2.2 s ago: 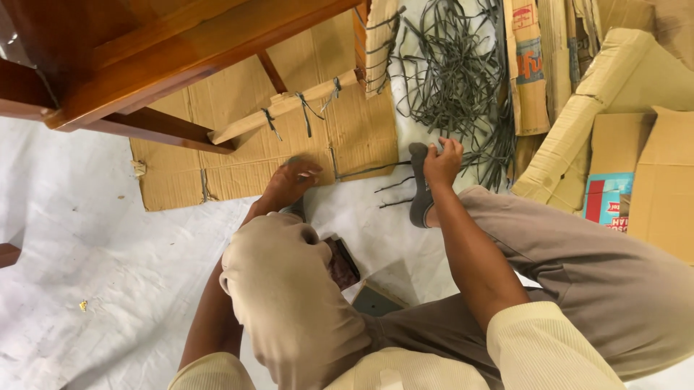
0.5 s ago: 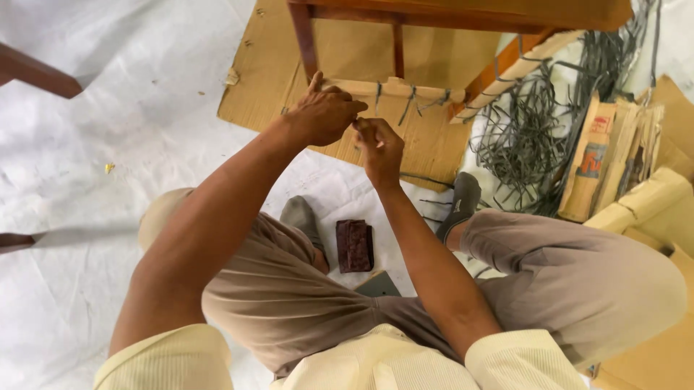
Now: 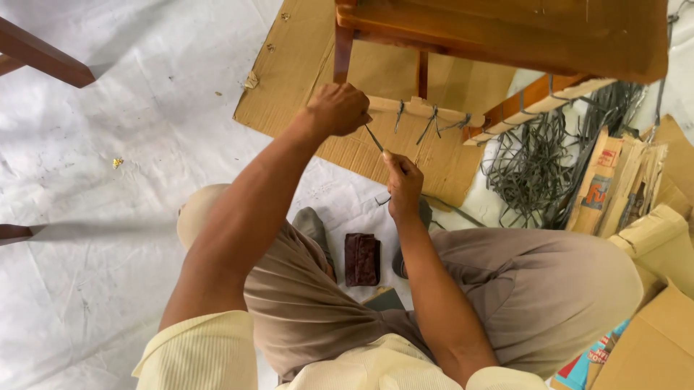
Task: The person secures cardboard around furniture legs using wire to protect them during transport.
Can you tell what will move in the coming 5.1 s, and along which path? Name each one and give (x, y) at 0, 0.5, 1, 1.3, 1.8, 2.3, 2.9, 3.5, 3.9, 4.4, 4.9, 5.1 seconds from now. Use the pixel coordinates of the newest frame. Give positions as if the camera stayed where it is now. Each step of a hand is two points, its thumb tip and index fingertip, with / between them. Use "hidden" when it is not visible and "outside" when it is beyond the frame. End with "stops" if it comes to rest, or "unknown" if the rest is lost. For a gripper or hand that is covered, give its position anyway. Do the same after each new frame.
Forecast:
dark grey tie strip: (375, 141) (370, 157) (369, 142) (354, 163) (350, 136) (339, 105) (346, 97) (350, 95) (344, 117) (341, 107) (332, 98) (331, 97)
left hand: (369, 119)/(356, 116) (364, 107)/(369, 98) (359, 128)/(357, 120) (361, 123)/(362, 113) (349, 109)/(349, 105) (335, 108)/(334, 105) (341, 113)/(341, 108) (335, 114)/(339, 98) (340, 118)/(337, 101) (340, 103)/(338, 93) (331, 107)/(329, 110) (328, 106)/(329, 108)
right hand: (388, 153)/(384, 157) (375, 163)/(374, 169) (372, 136)/(369, 134) (366, 132)/(366, 134) (351, 132)/(346, 133) (343, 110)/(343, 107) (346, 79)/(349, 80) (380, 70)/(369, 71) (343, 127)/(346, 122) (343, 114)/(339, 121) (325, 124)/(326, 120) (330, 121)/(330, 123)

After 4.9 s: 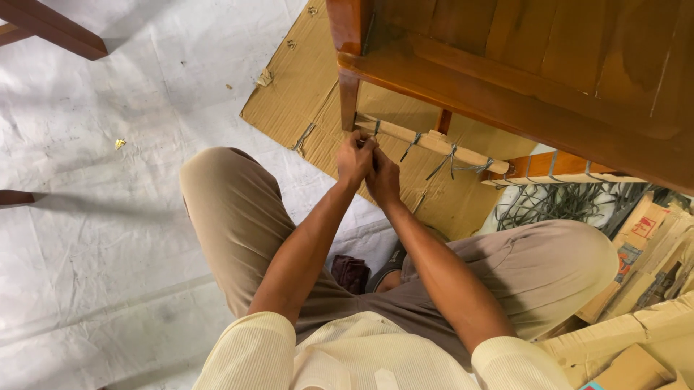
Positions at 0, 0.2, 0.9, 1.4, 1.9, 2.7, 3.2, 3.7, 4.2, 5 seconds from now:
left hand: (372, 137)/(369, 139) (370, 137)/(370, 137) (373, 147)/(373, 141) (370, 140)/(363, 141) (377, 130)/(378, 123) (377, 132)/(377, 130) (375, 131)/(377, 127) (374, 130)/(374, 121) (376, 129)/(373, 129) (373, 124)/(369, 124)
right hand: (364, 155)/(365, 150) (371, 153)/(369, 154) (384, 134)/(382, 134) (386, 131)/(386, 137) (380, 135)/(380, 131) (388, 133)/(395, 131) (382, 135)/(382, 129) (381, 135)/(376, 133) (380, 136)/(379, 134) (378, 146)/(380, 147)

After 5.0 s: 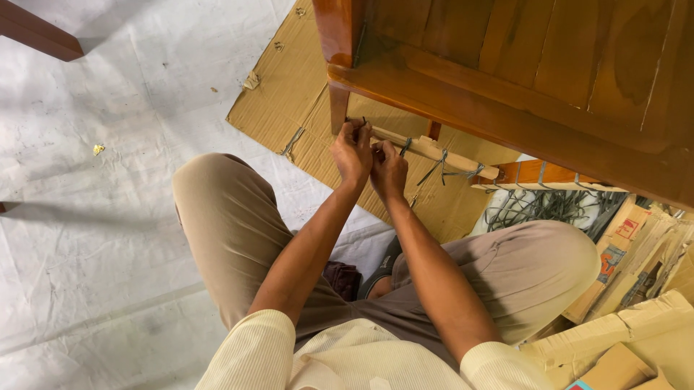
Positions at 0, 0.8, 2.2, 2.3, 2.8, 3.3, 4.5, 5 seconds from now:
right hand: (371, 148)/(374, 149) (370, 146)/(371, 145) (378, 135)/(376, 129) (376, 133)/(376, 129) (379, 131)/(378, 129) (374, 133)/(376, 132) (374, 135)/(373, 135) (370, 146)/(373, 149)

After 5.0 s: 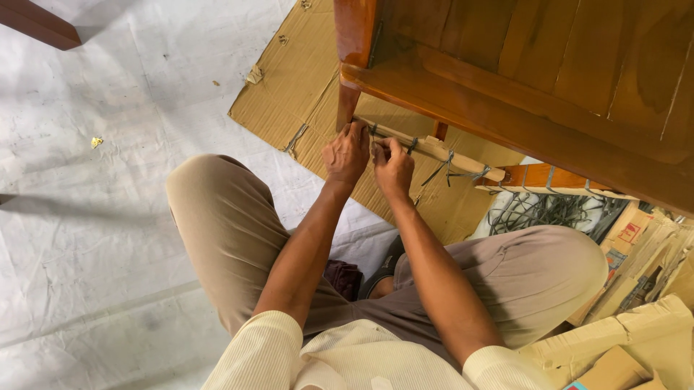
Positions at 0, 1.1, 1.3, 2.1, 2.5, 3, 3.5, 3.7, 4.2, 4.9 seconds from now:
dark grey tie strip: (373, 131) (382, 113) stops
dark grey tie strip: hidden hidden hidden (496, 193) (498, 191) (482, 180) (483, 179) (489, 181) (489, 185) (469, 183)
long folded cardboard strip with printed logo: (619, 251) (619, 251) (619, 251) (619, 251) (619, 251) (619, 251) (619, 251) (619, 251) (619, 251) (653, 229)
left hand: (366, 127)/(363, 128) (398, 158)/(406, 145) (434, 187)/(443, 180) (444, 212)/(445, 208) (442, 211)/(447, 204) (446, 209)/(450, 201) (459, 217)/(463, 210) (477, 220)/(481, 213) (489, 224)/(489, 221) (474, 222)/(481, 211)
right hand: (375, 143)/(378, 146) (407, 176)/(410, 177) (434, 188)/(437, 187) (500, 203)/(509, 199) (502, 203)/(511, 196) (485, 199)/(488, 194) (492, 205)/(494, 202) (492, 204)/(493, 199) (494, 207)/(495, 202) (612, 255)/(603, 260)

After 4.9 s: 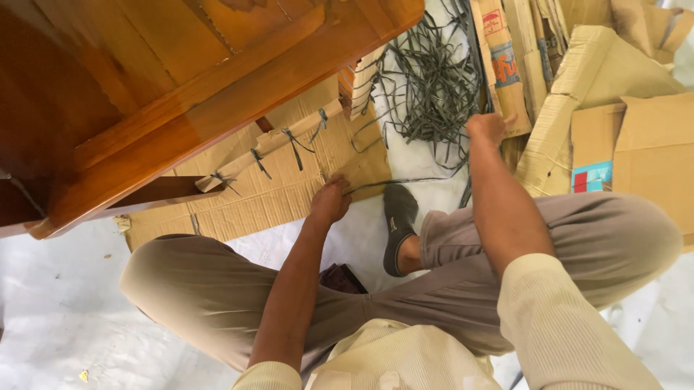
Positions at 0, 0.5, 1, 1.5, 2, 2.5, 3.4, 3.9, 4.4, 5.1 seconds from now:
varnished wooden chair: (184, 76) (184, 76) (184, 76) (184, 76) (184, 76) (184, 76) (184, 76) (184, 76) (130, 45) outside
long folded cardboard strip with printed logo: (502, 63) (476, 45) (404, 132) (249, 179) (179, 187) (182, 186) (170, 186) (163, 187) (126, 159) (151, 133)
left hand: (348, 197)/(348, 183) (339, 195)/(339, 184) (302, 196)/(290, 176) (219, 261)/(179, 222) (105, 229)/(103, 211) (82, 214)/(86, 210) (128, 207)/(106, 201) (127, 203)/(114, 198) (88, 161)/(76, 159) (102, 121)/(63, 119)
right hand: (482, 117)/(483, 125) (456, 127)/(453, 127) (367, 182)/(360, 191) (270, 227)/(268, 224) (245, 237)/(246, 230) (245, 234)/(244, 232) (284, 178)/(291, 170) (311, 120)/(364, 93) (269, 76)/(319, 42) outside

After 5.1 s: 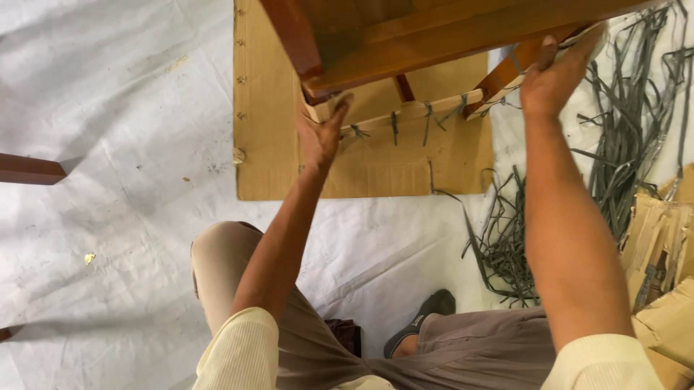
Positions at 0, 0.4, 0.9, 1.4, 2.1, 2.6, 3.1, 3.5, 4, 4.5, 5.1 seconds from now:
varnished wooden chair: (434, 22) (415, 47) (411, 108) (417, 170) stops
long folded cardboard strip with printed logo: (320, 112) (344, 155) (369, 206) (368, 214) (375, 215) (375, 214) (375, 213) (374, 211) (376, 208) (377, 225) (370, 219)
dark grey tie strip: hidden hidden hidden hidden (482, 239) (483, 235) (481, 228) (483, 224) (437, 202) (392, 239) (382, 238)
left hand: (344, 97)/(316, 78) (375, 152)/(346, 133) (405, 199)/(373, 182) (408, 211)/(372, 182) (411, 217)/(382, 182) (410, 214)/(383, 181) (409, 214)/(382, 178) (397, 222)/(380, 183) (401, 220)/(377, 188) (406, 226)/(365, 189) (393, 224)/(367, 184)
right hand: (552, 46)/(600, 25) (558, 50)/(589, 18) (462, 180)/(455, 177) (481, 258)/(483, 253) (470, 253)/(476, 250) (471, 251)/(471, 244) (463, 234)/(461, 230) (515, 235)/(513, 230) (455, 216)/(448, 208) (376, 244)/(396, 215) (356, 241)/(373, 214)

